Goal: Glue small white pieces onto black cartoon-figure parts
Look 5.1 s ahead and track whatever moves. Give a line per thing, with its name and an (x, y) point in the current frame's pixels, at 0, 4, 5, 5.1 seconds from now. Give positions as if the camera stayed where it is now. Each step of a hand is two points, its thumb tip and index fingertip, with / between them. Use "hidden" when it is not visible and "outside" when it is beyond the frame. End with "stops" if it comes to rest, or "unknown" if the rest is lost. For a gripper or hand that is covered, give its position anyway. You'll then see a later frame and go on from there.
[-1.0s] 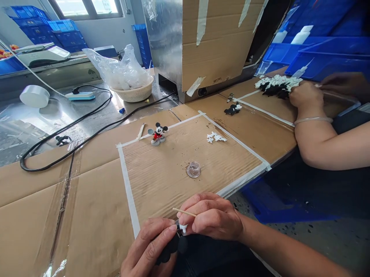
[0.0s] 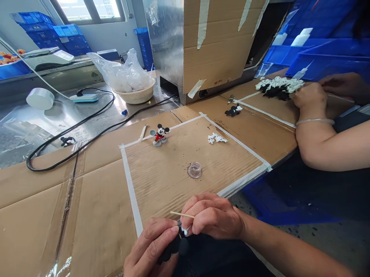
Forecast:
wooden cotton swab: (186, 215) (276, 136) (264, 137) (264, 137)
black cartoon-figure body: (175, 243) (230, 99) (134, 161) (133, 161)
left hand: (176, 242)/(179, 232) (233, 104)/(233, 100) (140, 171)/(146, 156) (142, 170)/(145, 157)
right hand: (192, 230)/(194, 236) (286, 146)/(269, 147) (265, 146)/(257, 145) (264, 146)/(256, 145)

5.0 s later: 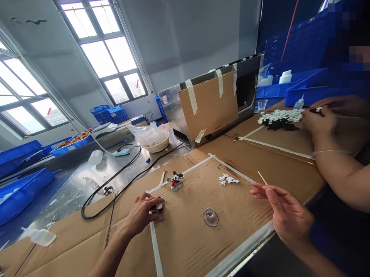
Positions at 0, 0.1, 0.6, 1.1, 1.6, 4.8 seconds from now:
black cartoon-figure body: (156, 208) (156, 208) (154, 210) (154, 229) (156, 241) outside
small white glove piece: hidden hidden (158, 200) (161, 218) (160, 229) outside
left hand: (162, 218)/(166, 202) (163, 217)/(165, 203) (160, 216)/(157, 207) (161, 233)/(157, 221) (162, 246)/(159, 234) outside

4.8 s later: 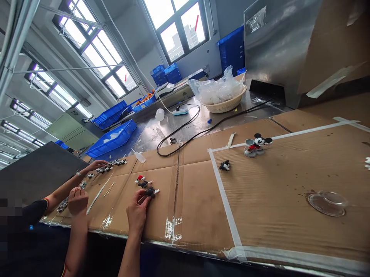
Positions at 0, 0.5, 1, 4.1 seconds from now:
left hand: (151, 194)/(147, 191) (146, 196)/(142, 196) (218, 172)/(218, 166) outside

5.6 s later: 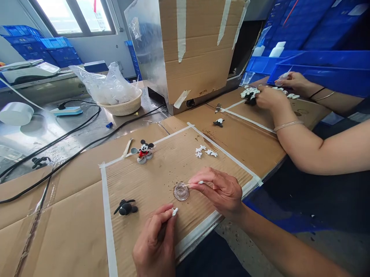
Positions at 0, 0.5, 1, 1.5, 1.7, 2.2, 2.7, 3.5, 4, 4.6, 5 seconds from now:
wooden cotton swab: (192, 184) (191, 186) (193, 185) (195, 188) (196, 190) (188, 209) (186, 210) (191, 204) (191, 187) (191, 209) (189, 213)
right hand: (190, 185)/(190, 185) (189, 186)/(190, 186) (192, 185)/(193, 186) (194, 188)/(195, 188) (196, 191)/(197, 191) (185, 213)/(186, 210) (183, 214)/(183, 211) (190, 207)/(189, 204) (190, 187)/(188, 187) (192, 211)/(189, 209) (186, 216)/(184, 215)

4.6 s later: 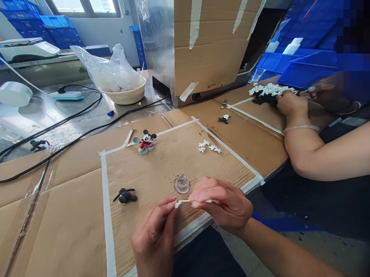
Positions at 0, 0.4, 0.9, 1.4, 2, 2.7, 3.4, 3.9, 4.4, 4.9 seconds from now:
wooden cotton swab: (195, 201) (192, 205) (202, 200) (226, 225) outside (160, 265) outside outside outside outside
black cartoon-figure body: (125, 196) (125, 196) (125, 196) (125, 196) (125, 196) (127, 198) outside outside outside outside
small white glove piece: (177, 204) (178, 204) (177, 204) (175, 234) outside outside outside outside outside outside
left hand: (173, 210)/(178, 207) (173, 210)/(179, 209) (173, 209)/(178, 207) (183, 237)/(173, 236) outside (122, 218)/(124, 200) outside outside outside outside
right hand: (195, 203)/(194, 201) (188, 208)/(187, 207) (205, 204)/(205, 200) (227, 234)/(231, 246) unknown

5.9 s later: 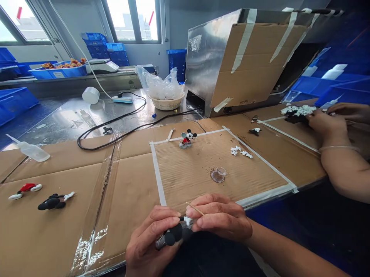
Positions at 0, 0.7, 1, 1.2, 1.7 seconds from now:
wooden cotton swab: (198, 211) (191, 221) (190, 223) (190, 219) (191, 213)
black cartoon-figure body: (175, 232) (176, 241) stops
small white glove piece: (188, 221) (189, 230) (188, 233) (188, 231) (190, 230)
left hand: (182, 234)/(183, 225) (185, 247)/(184, 230) (184, 250)/(184, 232) stops
right hand: (199, 229)/(196, 225) (200, 232)/(197, 237) (200, 234)/(196, 239) (198, 235)/(195, 236) (195, 235)/(195, 231)

